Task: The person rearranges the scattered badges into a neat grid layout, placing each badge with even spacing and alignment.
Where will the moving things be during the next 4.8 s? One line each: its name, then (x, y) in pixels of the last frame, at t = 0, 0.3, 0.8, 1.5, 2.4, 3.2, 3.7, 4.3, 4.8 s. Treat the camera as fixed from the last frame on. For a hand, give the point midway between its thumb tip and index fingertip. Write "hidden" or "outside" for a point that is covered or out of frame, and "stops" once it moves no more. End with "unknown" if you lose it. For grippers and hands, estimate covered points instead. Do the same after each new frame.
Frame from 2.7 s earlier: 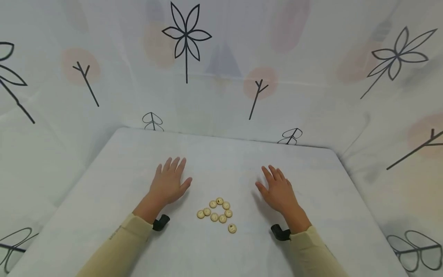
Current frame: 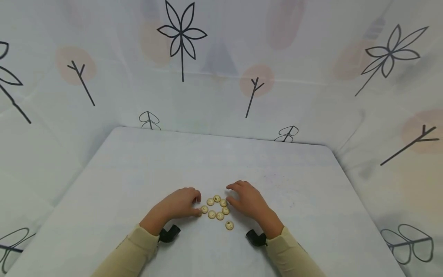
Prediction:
round cream badge: (223, 203) (223, 203) (223, 203) (223, 202) (233, 192) (235, 181) (236, 174) (234, 170) (233, 169)
right hand: (233, 195) (232, 198) (229, 204) (229, 205) (236, 193) (238, 182) (239, 175) (237, 171) (236, 169)

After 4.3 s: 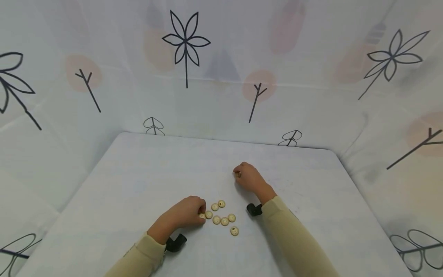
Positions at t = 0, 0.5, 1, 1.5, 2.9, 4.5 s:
right hand: (241, 175) (240, 173) (241, 173) (241, 174) (233, 187) (226, 206)

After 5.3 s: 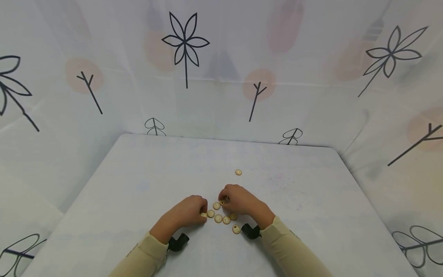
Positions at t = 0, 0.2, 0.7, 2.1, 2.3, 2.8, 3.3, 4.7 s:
round cream badge with dark mark: (223, 202) (223, 201) (224, 195) (227, 184) (227, 183) (229, 180) (230, 176) (229, 171)
right hand: (228, 205) (228, 204) (229, 198) (230, 187) (231, 186) (233, 181) (233, 178) (233, 172)

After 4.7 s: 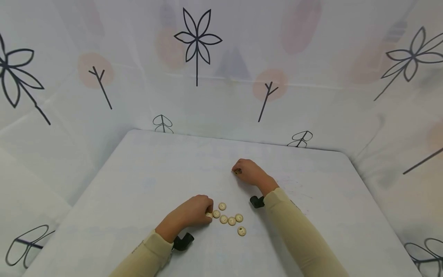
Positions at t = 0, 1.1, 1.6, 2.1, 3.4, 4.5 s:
right hand: (241, 173) (241, 173) (239, 176) (237, 181) (234, 194) (230, 207)

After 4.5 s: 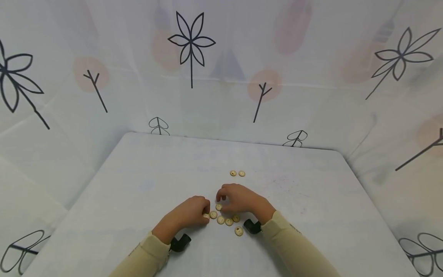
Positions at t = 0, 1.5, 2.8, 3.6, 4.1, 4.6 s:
round cream badge: (219, 207) (219, 206) (220, 197) (220, 188) (222, 184) (223, 179)
right hand: (226, 207) (224, 209) (225, 199) (227, 190) (227, 186) (228, 182)

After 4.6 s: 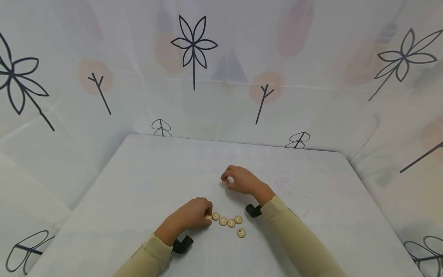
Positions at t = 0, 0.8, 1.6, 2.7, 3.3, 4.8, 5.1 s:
right hand: (230, 183) (231, 179) (232, 175) (232, 174) (232, 176) (229, 191) (228, 195)

